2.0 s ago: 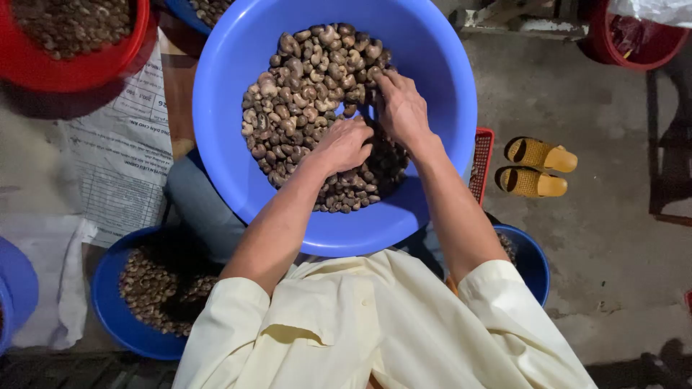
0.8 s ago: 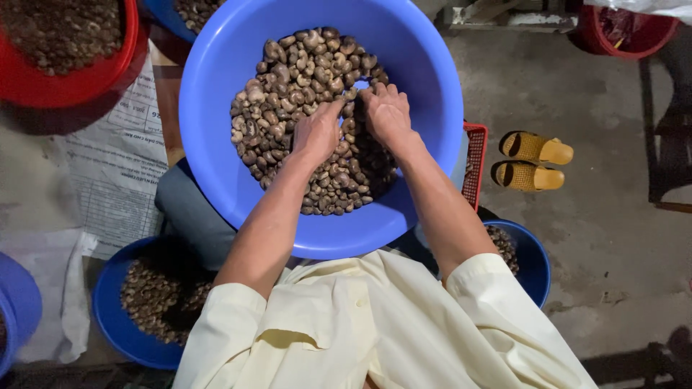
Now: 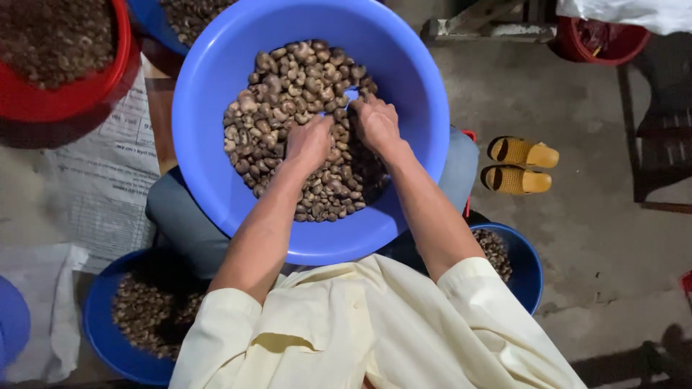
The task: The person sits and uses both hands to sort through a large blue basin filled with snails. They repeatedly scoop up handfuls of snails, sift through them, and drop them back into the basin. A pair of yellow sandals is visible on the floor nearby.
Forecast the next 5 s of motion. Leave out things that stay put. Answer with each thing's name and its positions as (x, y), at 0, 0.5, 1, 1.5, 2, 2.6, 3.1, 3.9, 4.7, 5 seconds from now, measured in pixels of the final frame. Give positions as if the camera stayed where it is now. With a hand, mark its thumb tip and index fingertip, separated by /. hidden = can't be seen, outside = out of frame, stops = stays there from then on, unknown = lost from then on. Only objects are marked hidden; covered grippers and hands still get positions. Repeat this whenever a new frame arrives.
left hand: (328, 137)/(329, 131) (326, 136)/(332, 125) (305, 106)/(315, 92) (301, 98)/(308, 93) (298, 122)/(305, 114) (315, 117)/(310, 117) (311, 88)/(320, 99) (317, 134)/(321, 138) (321, 132)/(324, 131) (336, 129)/(330, 128)
right hand: (356, 119)/(352, 110) (354, 111)/(355, 106) (362, 119)/(360, 110) (326, 120)/(324, 118) (340, 123)/(337, 121) (352, 101)/(351, 93) (351, 105)/(354, 92) (362, 88)/(358, 82) (357, 85)/(357, 94) (361, 90)/(356, 94)

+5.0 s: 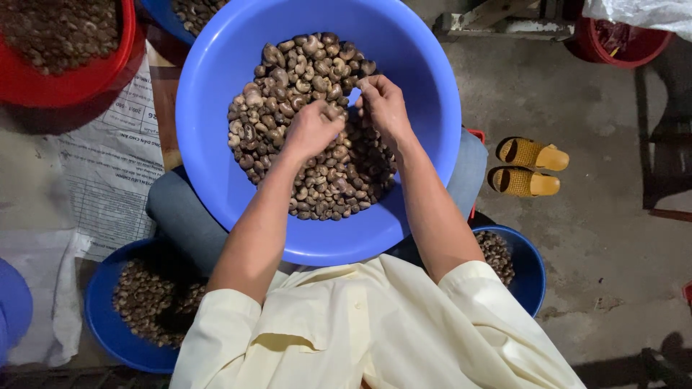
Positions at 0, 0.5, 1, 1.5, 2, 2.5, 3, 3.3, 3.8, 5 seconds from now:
left hand: (339, 124)/(332, 123) (329, 93)/(334, 92) (321, 97)/(327, 94) (322, 99)/(324, 89) (322, 119)/(322, 99) (324, 127)/(319, 103) (324, 131)/(323, 113) (326, 134)/(321, 111) (323, 133)/(322, 111) (314, 113)/(314, 86)
right hand: (365, 85)/(360, 88) (364, 96)/(360, 99) (368, 98)/(360, 93) (382, 89)/(381, 82) (354, 115)/(347, 99) (366, 112)/(353, 89) (357, 140)/(346, 115) (375, 114)/(371, 83) (373, 96)/(366, 78) (376, 80)/(372, 82)

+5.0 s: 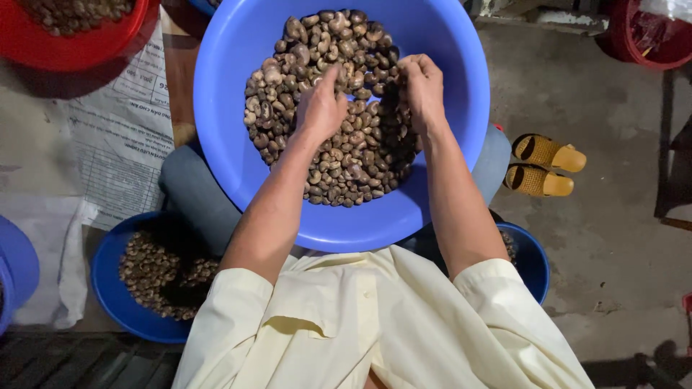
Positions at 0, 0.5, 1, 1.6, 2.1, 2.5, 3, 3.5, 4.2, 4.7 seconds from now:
left hand: (335, 96)/(339, 66) (339, 109)/(344, 76) (342, 108)/(342, 84) (341, 80)/(347, 85) (340, 74)/(344, 84) (347, 80)/(349, 79) (346, 78)/(353, 86) (345, 83)/(353, 80) stops
right hand: (405, 65)/(401, 67) (364, 87)/(367, 66) (356, 87)/(360, 77) (358, 75)/(362, 73) (358, 77)/(357, 68) (417, 54)/(411, 48) (372, 73)/(379, 58) (398, 47)/(395, 59) (364, 73)/(372, 53) (397, 59)/(388, 75)

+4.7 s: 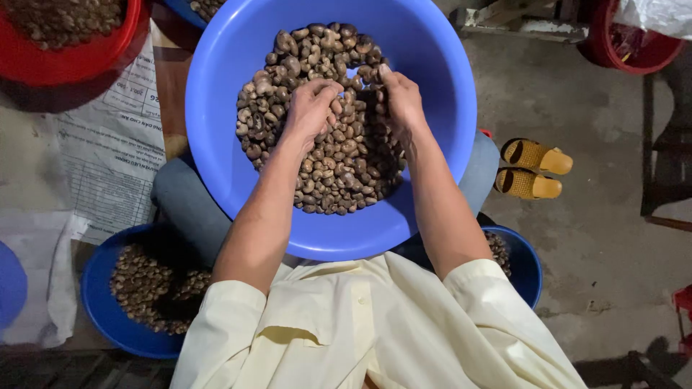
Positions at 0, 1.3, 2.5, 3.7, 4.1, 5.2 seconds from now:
handful of brown snail-like shells: hidden hidden (361, 126) (505, 219) (485, 258) hidden
left hand: (336, 91)/(342, 88) (332, 88)/(337, 85) (338, 84)/(349, 77) (346, 93)/(352, 86) (316, 78)/(321, 67) (308, 98)/(316, 83)
right hand: (387, 68)/(378, 83) (368, 110)/(354, 82) (360, 92)/(354, 109) (524, 202)/(517, 201) (498, 261)/(490, 257) (331, 136)/(334, 103)

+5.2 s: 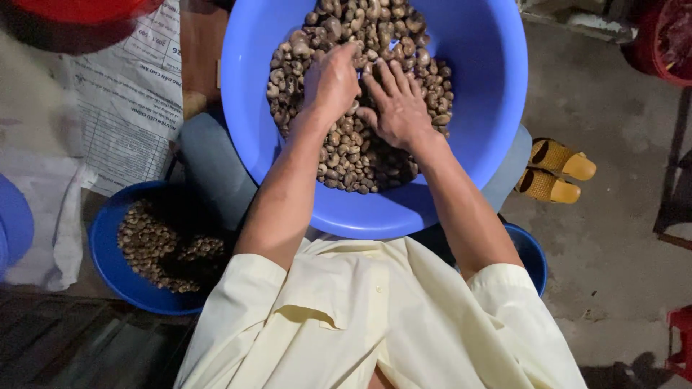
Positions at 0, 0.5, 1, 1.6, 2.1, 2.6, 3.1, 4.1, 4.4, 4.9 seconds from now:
large blue plastic basin: (374, 84) (374, 84) (385, 91) (394, 84) (382, 83) (374, 88) stops
left hand: (344, 65)/(355, 49) (352, 63)/(363, 50) (330, 75)/(337, 63) (365, 70)/(373, 53) (364, 113)/(369, 109) (349, 84)/(354, 85) (358, 95)/(358, 93) (366, 78)/(363, 76) (375, 65)/(371, 63) (375, 52)/(378, 53)
right hand: (362, 110)/(370, 75) (389, 155)/(397, 112) (408, 244)/(407, 204) (324, 226)/(348, 207) (357, 202)/(360, 195) (377, 127)/(378, 112) (392, 97)/(398, 89) (405, 73)/(413, 45) (402, 78)/(409, 58) (450, 34)/(434, 43)

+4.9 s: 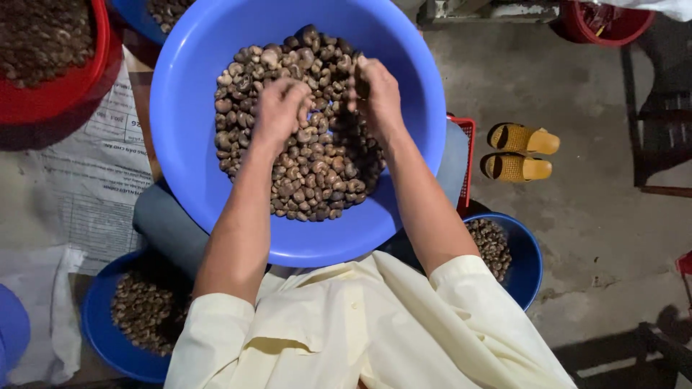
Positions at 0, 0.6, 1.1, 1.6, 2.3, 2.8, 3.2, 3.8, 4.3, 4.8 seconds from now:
left hand: (305, 90)/(309, 89) (314, 112)/(321, 109) (310, 111)/(321, 107) (311, 98)/(317, 98) (307, 98)/(308, 88) (302, 114)/(304, 113) (317, 105)/(315, 115) (310, 92)/(309, 95) (308, 110)/(296, 115) (287, 120)/(292, 112)
right hand: (362, 60)/(352, 70) (342, 102)/(346, 92) (336, 102)/(340, 96) (327, 111)/(321, 97) (337, 114)/(338, 93) (359, 77)/(345, 72) (371, 63)/(371, 89) (330, 113)/(336, 97) (340, 113)/(344, 94) (342, 114)/(351, 109)

